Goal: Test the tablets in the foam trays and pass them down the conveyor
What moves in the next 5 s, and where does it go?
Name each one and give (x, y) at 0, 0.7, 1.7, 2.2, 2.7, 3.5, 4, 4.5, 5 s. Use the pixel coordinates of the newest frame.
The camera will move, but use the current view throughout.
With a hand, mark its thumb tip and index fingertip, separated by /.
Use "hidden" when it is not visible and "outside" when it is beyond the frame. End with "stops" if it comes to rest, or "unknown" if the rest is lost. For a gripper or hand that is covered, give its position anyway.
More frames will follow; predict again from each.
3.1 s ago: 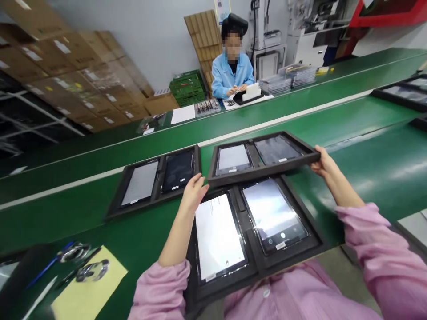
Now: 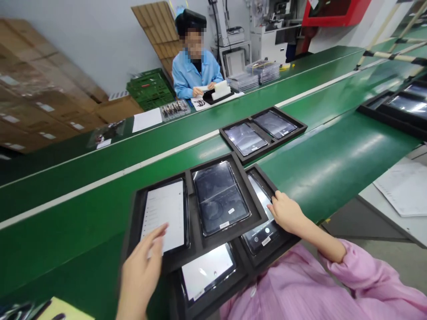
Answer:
black foam tray with tablets: hidden (189, 218) (189, 218) (189, 218) (189, 218) (193, 214) (193, 214) (217, 225) (226, 223)
tablet with camera screen: (261, 219) (264, 216) (298, 180) (261, 172) (223, 191) (217, 192) (219, 196) (242, 199) (250, 202)
dark-screen tablet with white sticker: hidden (222, 194) (225, 195) (208, 205) (188, 227) (297, 206) (261, 222) hidden hidden
right hand: (267, 201)/(272, 206) (272, 189)/(270, 200) (303, 174)/(303, 176) (275, 159)/(273, 159) (231, 182)/(229, 183) (305, 186)/(300, 198) (260, 190)/(256, 190) (273, 188)/(270, 186) (273, 173)/(282, 182)

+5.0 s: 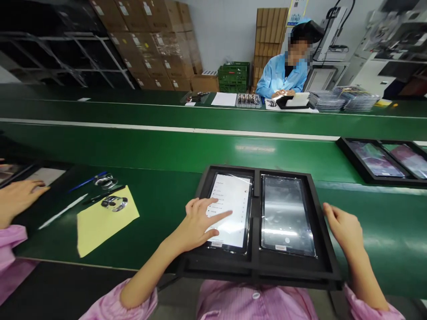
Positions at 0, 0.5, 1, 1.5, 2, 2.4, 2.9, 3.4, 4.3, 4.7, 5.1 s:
left hand: (219, 230)/(227, 210) (203, 233)/(206, 202) (215, 228)/(214, 197) (215, 229)/(214, 201) (234, 190)/(239, 177) (247, 203)/(244, 187) (238, 187)/(240, 183) (236, 174)/(237, 177) (235, 182)/(233, 179) (247, 192)/(245, 180) (247, 191)/(246, 180)
right hand: (321, 203)/(325, 217) (306, 188)/(300, 191) (314, 187)/(302, 187) (314, 186)/(301, 187) (304, 172)/(295, 174) (298, 171)/(292, 174) (306, 168)/(296, 172) stops

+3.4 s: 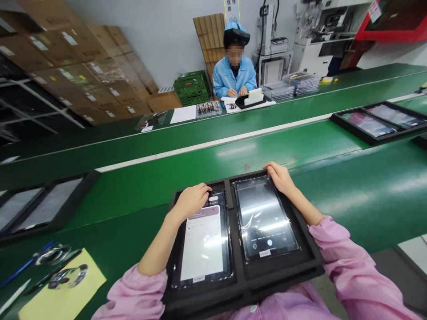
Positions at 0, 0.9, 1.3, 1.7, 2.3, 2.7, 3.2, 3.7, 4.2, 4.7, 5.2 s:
left hand: (207, 192)/(211, 193) (209, 199)/(207, 197) (224, 206)/(220, 193) (224, 204)/(221, 193) (222, 202)/(222, 194) (222, 198)/(220, 194) (220, 193)/(219, 195) (215, 228)/(220, 188) (223, 197)/(221, 191) (222, 196)/(219, 191) (221, 200)/(219, 193)

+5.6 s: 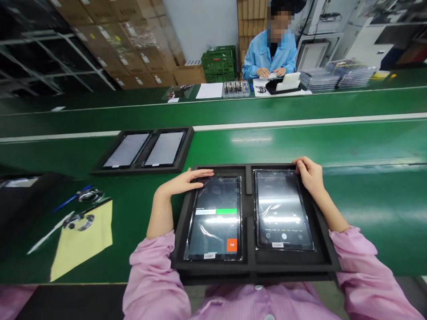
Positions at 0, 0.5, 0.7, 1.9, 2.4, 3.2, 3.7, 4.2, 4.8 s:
black foam tray with tablets: (250, 217) (249, 216) (249, 216) (261, 176) (279, 199) (274, 149) (281, 154) (318, 147) (318, 147)
black foam tray with tablets: (146, 150) (146, 150) (146, 150) hidden hidden (185, 150) (193, 152) (201, 150) (201, 152)
tablet with camera screen: (282, 209) (282, 209) (283, 208) (298, 202) (329, 214) (296, 147) (303, 149) (344, 145) (344, 145)
left hand: (205, 184)/(213, 172) (233, 181)/(237, 176) (240, 184)/(241, 187) unknown
right hand: (298, 161)/(293, 165) (296, 161)/(291, 166) (296, 162)/(291, 166) (318, 226)/(317, 222) (342, 207)/(333, 215) (328, 152)/(327, 148) (347, 159)/(351, 157) (349, 159)/(355, 158) (250, 143)/(246, 151)

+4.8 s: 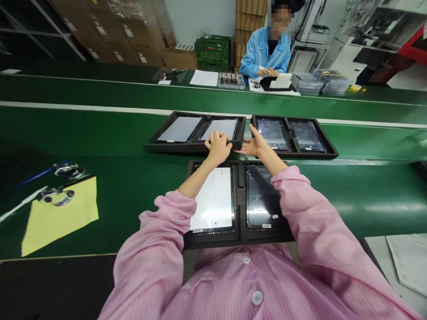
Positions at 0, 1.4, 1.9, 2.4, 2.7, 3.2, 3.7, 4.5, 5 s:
black foam tray with tablets: (199, 132) (242, 197) (242, 197) (242, 197) (242, 197) (242, 197) (242, 197) (242, 203) (243, 202)
left hand: (228, 144)/(229, 143) (198, 216)/(195, 193) (184, 227)/(159, 196) (191, 218)/(188, 195) (186, 227)/(182, 198) (193, 227)/(183, 198) (205, 219)/(192, 192) (229, 168)/(231, 166) (234, 183)/(229, 179)
right hand: (245, 130)/(240, 137) (262, 221)/(250, 200) (288, 220)/(269, 203) (277, 217)/(263, 200) (275, 216)/(262, 201) (283, 207)/(272, 194) (271, 210)/(266, 190) (271, 165)/(268, 162) (275, 166)/(269, 163)

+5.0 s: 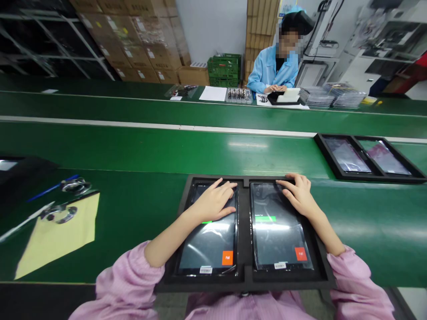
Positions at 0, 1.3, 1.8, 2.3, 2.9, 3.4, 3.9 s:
black foam tray with tablets: (245, 230) (241, 232) (239, 229) (235, 221) (242, 230) stops
left hand: (236, 208)/(231, 201) (226, 184)/(222, 190) (230, 186)/(219, 186) (220, 183)/(215, 183) (221, 179)/(223, 184) (240, 204)/(238, 183) (229, 217)/(240, 186)
right hand: (283, 189)/(275, 184) (284, 181)/(286, 186) (275, 181)/(285, 187) (274, 183)/(284, 186) (291, 182)/(285, 183) (306, 219)/(293, 215) (297, 220)/(285, 221)

